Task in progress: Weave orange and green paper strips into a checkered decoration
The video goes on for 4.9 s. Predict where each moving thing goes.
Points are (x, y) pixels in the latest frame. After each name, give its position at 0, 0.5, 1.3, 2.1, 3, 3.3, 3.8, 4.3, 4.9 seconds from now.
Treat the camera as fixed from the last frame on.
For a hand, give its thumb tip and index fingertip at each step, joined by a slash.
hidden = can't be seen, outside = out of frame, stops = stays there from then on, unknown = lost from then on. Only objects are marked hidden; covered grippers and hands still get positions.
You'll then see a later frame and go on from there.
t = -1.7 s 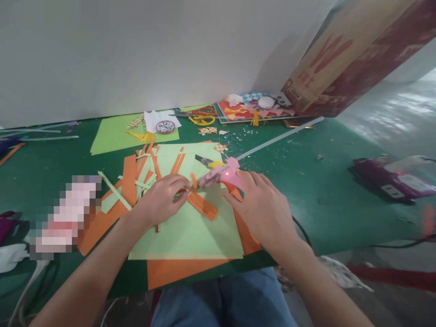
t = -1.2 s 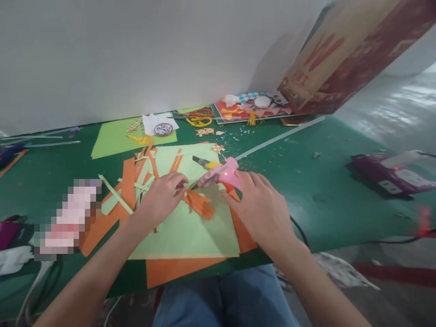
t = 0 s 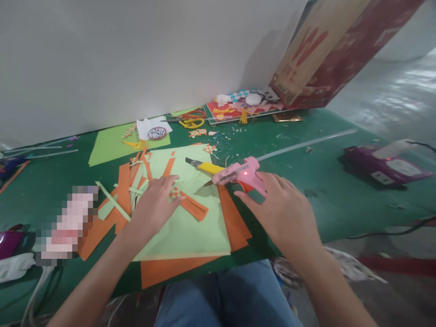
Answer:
pink hot glue gun: (243, 173) (247, 174) (237, 173) (207, 182) (195, 188) (195, 189) (196, 189) (213, 183) (238, 180)
woven orange and green paper strips: (182, 196) (180, 196) (174, 200) (169, 202) (167, 204) (167, 204) (168, 203) (172, 201) (175, 198)
left hand: (181, 195)/(177, 179) (180, 194)/(178, 176) (178, 207)/(174, 208) (162, 203)/(159, 213) (161, 204)/(157, 213) (161, 204)/(158, 214) (162, 206)/(165, 210) (163, 207)/(167, 209) (165, 204)/(168, 207)
right hand: (238, 186)/(250, 180) (243, 188)/(254, 181) (234, 187)/(249, 179) (211, 195)/(223, 187) (200, 199)/(208, 188) (202, 199)/(207, 189) (201, 199)/(208, 190) (215, 196)/(225, 186) (235, 197)/(247, 186)

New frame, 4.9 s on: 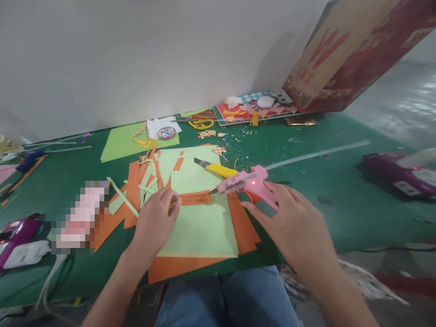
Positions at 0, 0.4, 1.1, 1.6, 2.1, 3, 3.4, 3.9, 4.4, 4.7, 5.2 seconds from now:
pink hot glue gun: (250, 181) (264, 176) (277, 167) (275, 158) (268, 152) stops
woven orange and green paper strips: (184, 196) (184, 196) (179, 195) (178, 194) (175, 193) (161, 160) (172, 170) (164, 169) (165, 172) (164, 175) (162, 177)
left hand: (174, 201)/(177, 205) (181, 199)/(179, 203) (176, 200)/(172, 183) (175, 201)/(174, 191) (161, 195)/(171, 193) (150, 170)/(140, 148) (173, 173)/(169, 156) (164, 170)/(159, 158) (164, 172)/(159, 160) (167, 172)/(162, 163) (164, 170)/(156, 163)
right hand: (247, 198)/(258, 188) (260, 188)/(273, 189) (272, 175)/(284, 171) (268, 164)/(279, 156) (242, 166)/(249, 160) (196, 158)/(199, 158) (178, 176)/(183, 178) (206, 136)/(214, 149) (179, 178)/(180, 170) (178, 175)/(183, 185) (192, 157)/(197, 167)

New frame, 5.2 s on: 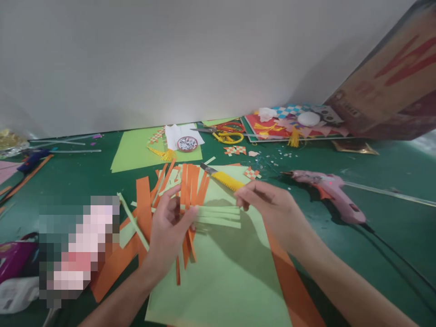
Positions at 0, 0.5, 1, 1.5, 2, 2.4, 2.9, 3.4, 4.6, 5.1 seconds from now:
woven orange and green paper strips: (193, 211) (114, 166) (155, 175) (206, 228) (202, 224) (202, 222) (204, 224) (207, 223) (207, 220) (214, 224)
left hand: (197, 204)/(183, 188) (112, 171)/(107, 175) (152, 182)/(147, 176) (209, 230)/(205, 194) (208, 224)/(203, 195) (209, 226)/(205, 197) (211, 227)/(205, 194) (211, 223)/(205, 194) (210, 225)/(205, 194) (214, 230)/(209, 197)
right hand: (238, 190)/(242, 205) (348, 144)/(324, 176) (329, 152)/(325, 173) (223, 217)/(215, 232) (213, 223)/(228, 238) (235, 191)/(245, 212) (205, 235)/(214, 238) (211, 222)/(218, 231) (225, 200)/(231, 218) (210, 222)/(211, 223)

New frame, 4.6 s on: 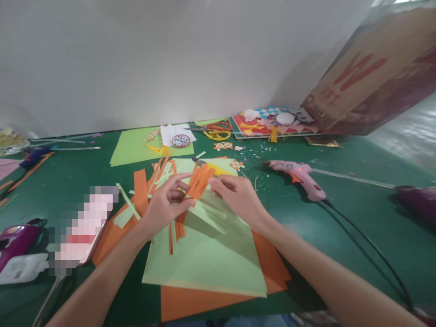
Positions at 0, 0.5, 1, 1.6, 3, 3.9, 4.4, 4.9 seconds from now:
woven orange and green paper strips: (194, 197) (200, 200) (200, 203) (200, 203) (205, 208) (205, 209) (203, 207) (201, 203)
left hand: (196, 200)/(193, 177) (200, 204)/(196, 180) (197, 196)/(195, 181) (197, 197)/(195, 180) (203, 206)/(200, 212) (200, 204)/(191, 219) (199, 203)/(196, 214) (195, 198)/(193, 208)
right hand: (208, 180)/(214, 196) (196, 198)/(198, 201) (198, 196)/(198, 198) (197, 196)/(199, 199) (199, 193)/(208, 201) (198, 194)/(201, 200) (198, 194)/(201, 202) (197, 193)/(210, 203)

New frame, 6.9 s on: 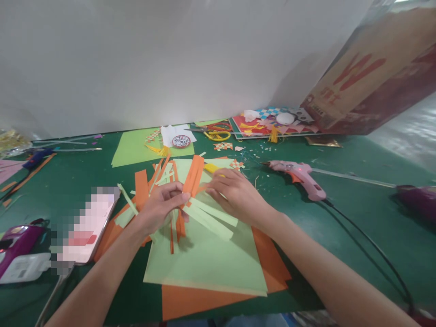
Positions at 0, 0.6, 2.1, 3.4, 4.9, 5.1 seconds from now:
woven orange and green paper strips: (191, 197) (176, 180) (170, 179) (172, 180) (166, 171) (167, 174)
left hand: (193, 194)/(184, 200) (179, 176)/(173, 184) (168, 174)/(166, 173) (168, 173)/(164, 170) (166, 180)/(157, 175) (167, 181)/(158, 179)
right hand: (208, 188)/(206, 192) (212, 193)/(195, 184) (200, 212)/(206, 220) (208, 183)/(218, 203) (220, 135)/(218, 135) (211, 134)/(211, 134)

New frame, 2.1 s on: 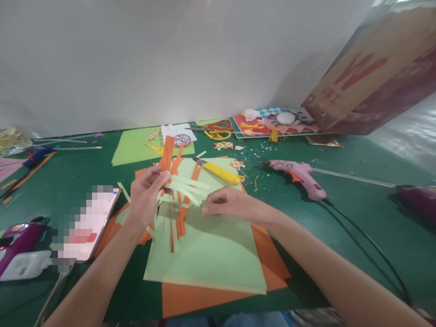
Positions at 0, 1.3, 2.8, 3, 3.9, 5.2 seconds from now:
woven orange and green paper strips: (170, 177) (173, 178) (166, 169) (168, 173) (171, 175) (160, 171)
red and yellow scissors: (215, 131) (215, 131) (215, 131) (209, 131) (241, 95) (228, 189)
left hand: (169, 172)/(166, 171) (169, 171)/(165, 168) (166, 178)/(157, 173) (168, 180)/(158, 177) (176, 180)/(172, 178) (165, 175)/(159, 179)
right hand: (201, 210)/(207, 218) (209, 181)/(219, 201) (221, 133)/(219, 134) (212, 133)/(212, 133) (228, 110)/(239, 92) (214, 197)/(211, 186)

